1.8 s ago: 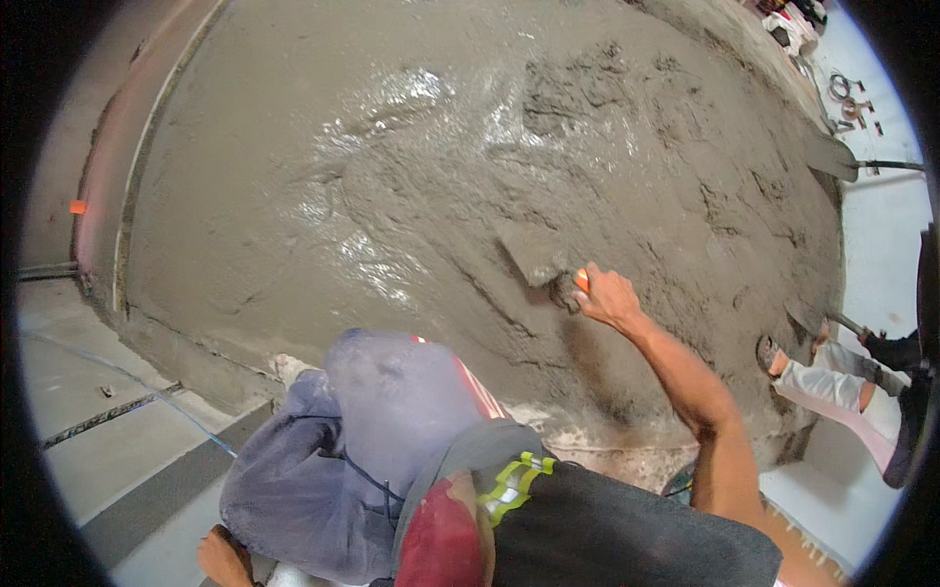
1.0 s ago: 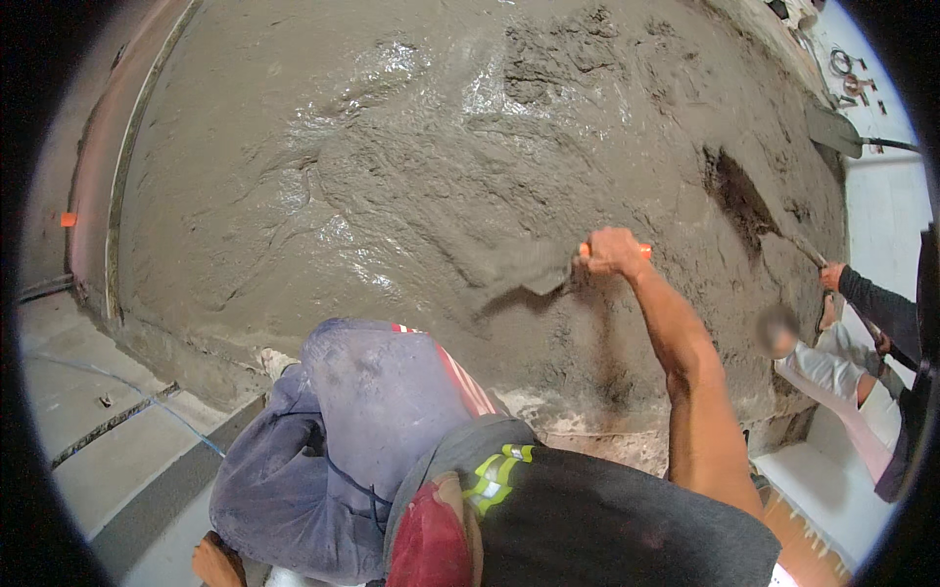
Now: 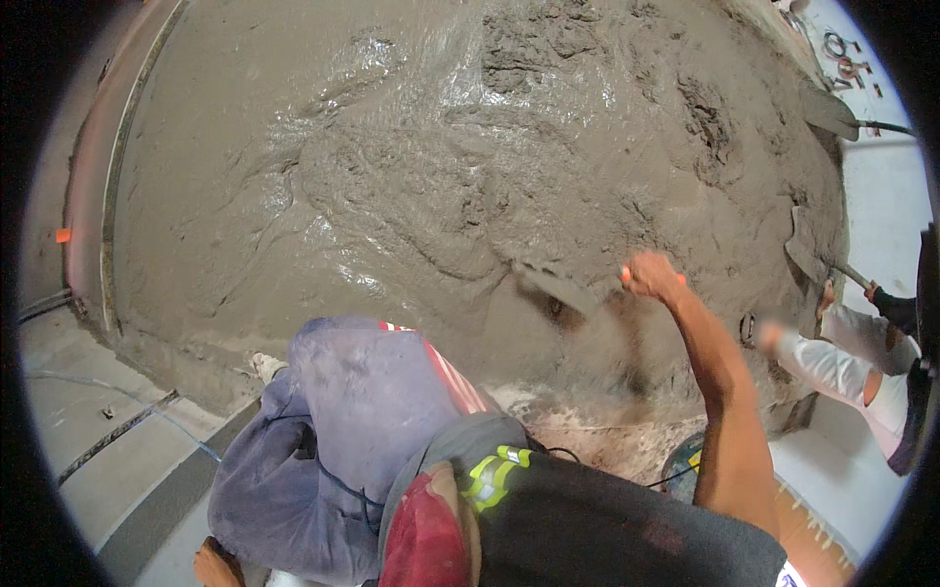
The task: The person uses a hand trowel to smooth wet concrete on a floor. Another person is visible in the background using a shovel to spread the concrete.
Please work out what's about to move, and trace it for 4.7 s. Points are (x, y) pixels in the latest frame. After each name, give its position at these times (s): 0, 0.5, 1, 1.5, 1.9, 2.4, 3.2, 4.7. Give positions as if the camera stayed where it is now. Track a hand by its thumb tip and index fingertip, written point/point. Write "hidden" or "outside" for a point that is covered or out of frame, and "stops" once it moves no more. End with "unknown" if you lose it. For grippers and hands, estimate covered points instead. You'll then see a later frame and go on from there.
hand trowel with orange handle: (595, 286) (635, 340) (629, 324) (641, 345) (504, 247) (491, 222) (289, 173) (395, 176)
left hand: (209, 549)/(207, 546) (207, 550)/(203, 543) (211, 546)/(205, 540) (224, 542)/(221, 554) (227, 533)/(230, 546) (232, 557)/(238, 567) (203, 505)/(187, 493) (207, 508)/(190, 496)
right hand: (630, 279)/(637, 276) (661, 349)/(664, 344) (649, 323)/(653, 316) (625, 372)/(627, 370) (478, 264)/(488, 262) (480, 265)/(490, 243) (296, 205)/(303, 192) (397, 214)/(401, 195)

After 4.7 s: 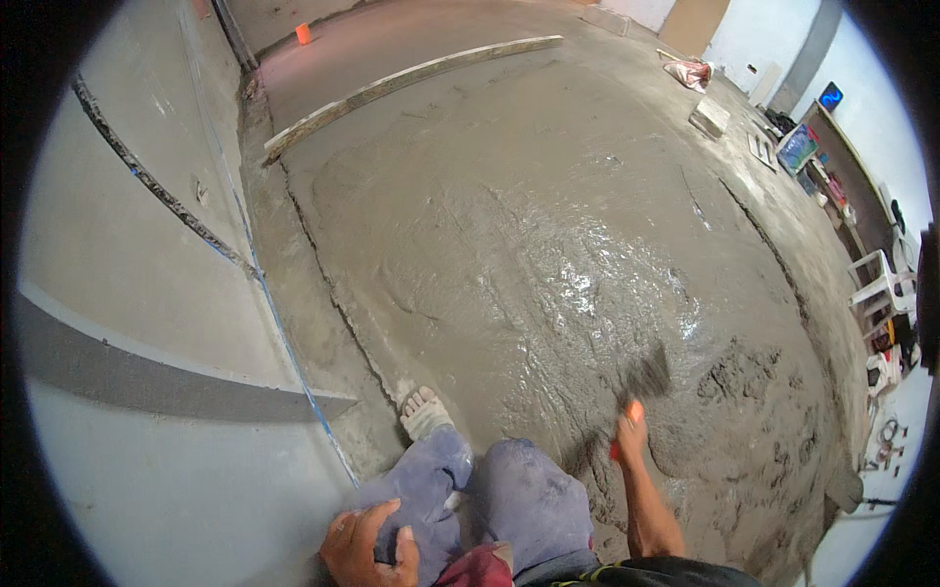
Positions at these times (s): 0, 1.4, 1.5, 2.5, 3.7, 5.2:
hand trowel with orange handle: (639, 396) (641, 461) (636, 456) (662, 468) (614, 465) (565, 458)
left hand: (402, 533)/(389, 507) (402, 536)/(397, 512) (403, 535)/(397, 512) (405, 535)/(402, 521) (422, 539)/(407, 525) (420, 543)/(405, 529)
right hand: (620, 418)/(628, 408) (631, 462)/(628, 466) (625, 458)/(622, 461) (653, 463)/(649, 465) (600, 473)/(601, 475) (564, 475)/(565, 476)

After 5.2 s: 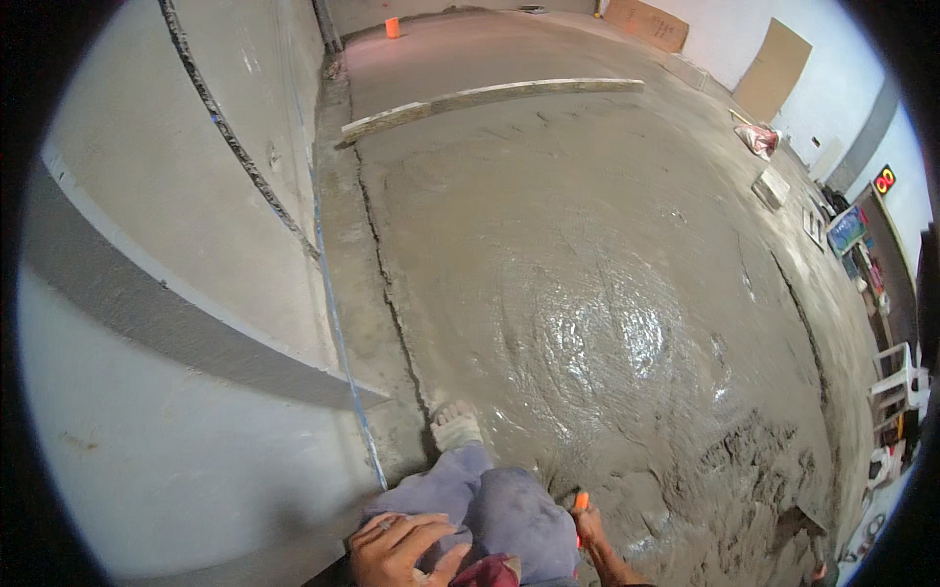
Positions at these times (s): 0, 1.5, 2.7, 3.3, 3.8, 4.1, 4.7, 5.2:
hand trowel with orange handle: (579, 493) (705, 494) (704, 488) (710, 493) (709, 497) (710, 492) (735, 530) outside
left hand: (460, 549)/(451, 534) outside (586, 551)/(590, 528) (591, 472)/(594, 456) (587, 464)/(592, 448) (594, 474)/(600, 457) (632, 557)/(632, 525) outside
right hand: (574, 510)/(575, 511) (711, 516)/(717, 512) (704, 495)/(702, 498) (704, 507)/(703, 506) (698, 511)/(698, 510) (700, 507)/(699, 506) (723, 556)/(723, 550) outside

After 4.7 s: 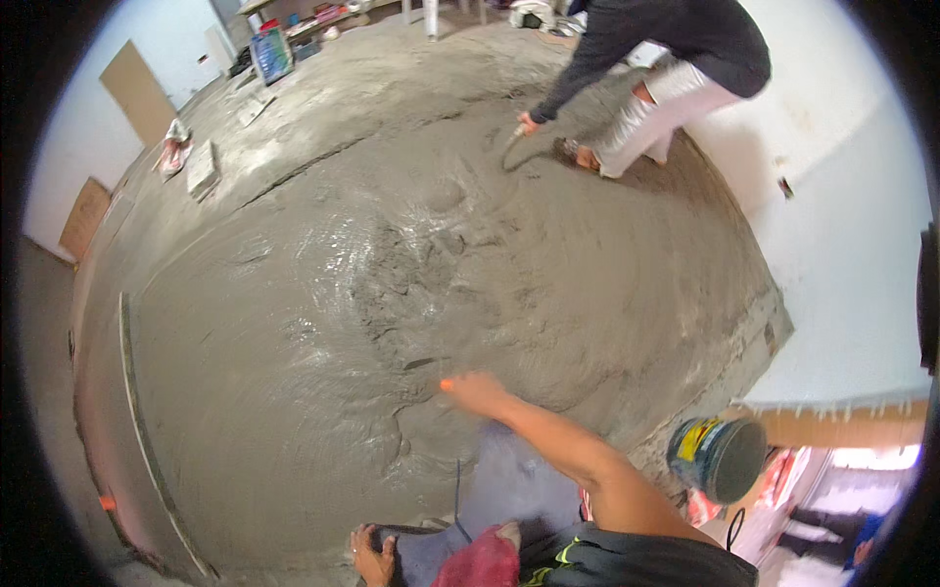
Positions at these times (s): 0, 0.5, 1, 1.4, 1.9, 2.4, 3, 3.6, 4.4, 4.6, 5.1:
hand trowel with orange handle: (435, 382) (554, 377) (615, 379) (630, 398) (607, 411) (587, 438) (489, 431) (566, 368) (528, 392) (561, 394) (679, 372)
left hand: (393, 540)/(373, 532) outside outside outside outside outside outside outside (461, 534)/(440, 528) (461, 535)/(440, 531) (464, 527)/(443, 524)
right hand: (462, 394)/(459, 388) (586, 403)/(599, 402) (653, 392)/(661, 386) (677, 413)/(675, 401) (658, 422)/(660, 404) (625, 457)/(636, 443) (523, 449)/(530, 437) (583, 390)/(588, 386) (542, 416)/(545, 411) (581, 412)/(584, 401) (666, 390)/(669, 392)

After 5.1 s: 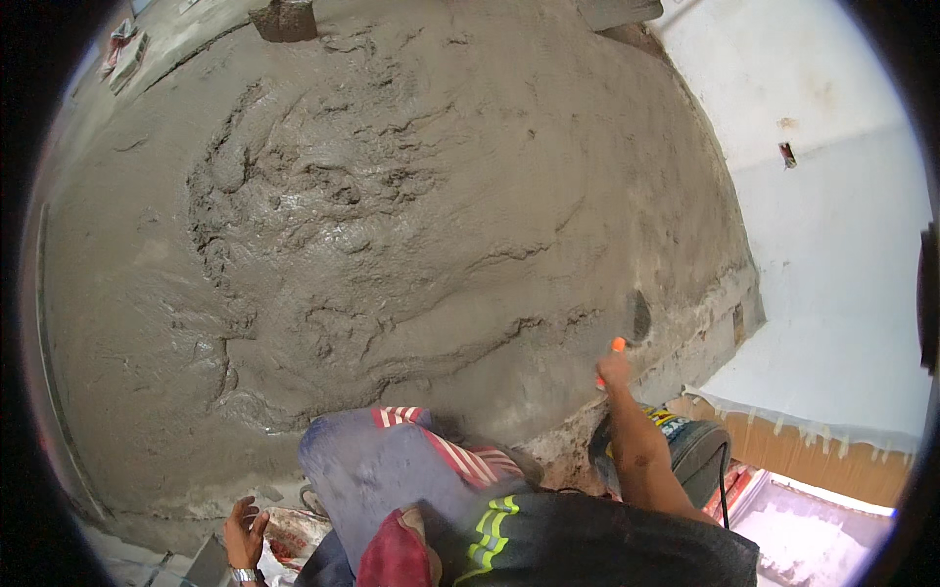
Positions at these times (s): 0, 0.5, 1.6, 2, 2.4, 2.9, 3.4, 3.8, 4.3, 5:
hand trowel with orange handle: (624, 338) (568, 325) (530, 304) (609, 275) (592, 328) (592, 329) (680, 292) (731, 323) (708, 307) (693, 257)
left hand: (268, 514)/(250, 500) (261, 477)/(236, 451) (247, 575)/(218, 553) outside/(208, 579) outside/(235, 569) outside/(265, 564) (227, 468)/(219, 442) (303, 348)/(303, 307) (326, 344)/(329, 306) (348, 363)/(345, 340)
right hand: (603, 359)/(607, 362) (563, 362)/(573, 358) (520, 339)/(528, 335) (587, 290)/(604, 285) (562, 347)/(572, 347) (566, 335)/(566, 345) (651, 313)/(659, 316) (704, 337)/(707, 339) (690, 316)/(694, 320) (678, 264)/(680, 269)

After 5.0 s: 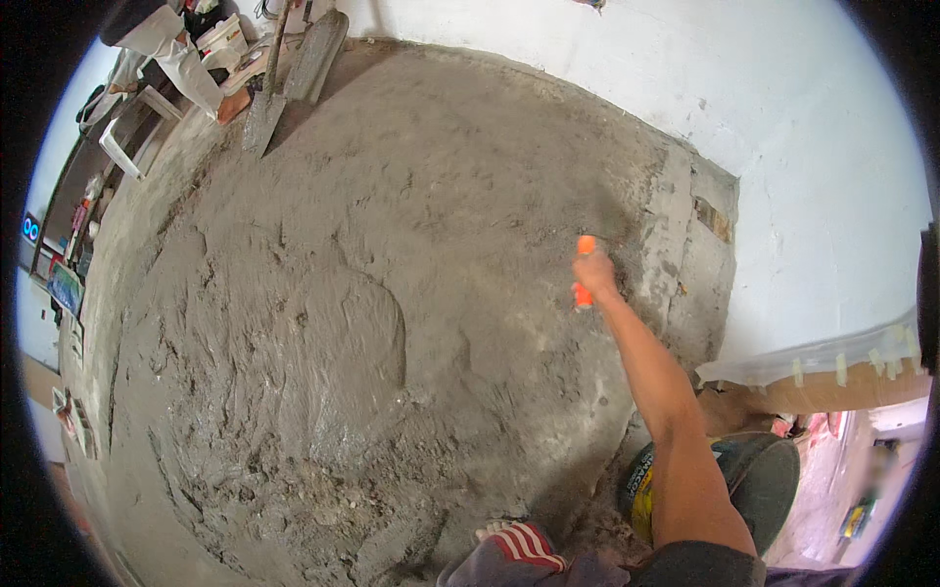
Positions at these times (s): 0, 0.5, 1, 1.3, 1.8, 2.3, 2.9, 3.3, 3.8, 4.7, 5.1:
hand trowel with orange handle: (590, 235) (637, 239) (551, 250) (608, 238) (588, 262) (580, 285) (574, 326) (569, 328) (587, 293) (574, 280) (576, 279)
left hand: outside outside outside outside outside/(295, 584) stops
right hand: (579, 263)/(590, 260) (624, 262)/(629, 262) (550, 276)/(558, 273) (593, 258)/(598, 261) (568, 288)/(572, 283) (568, 309)/(576, 301) (550, 318)/(550, 321) (541, 323)/(541, 326) (570, 285)/(564, 288) (569, 273)/(564, 277) (569, 275)/(558, 283)

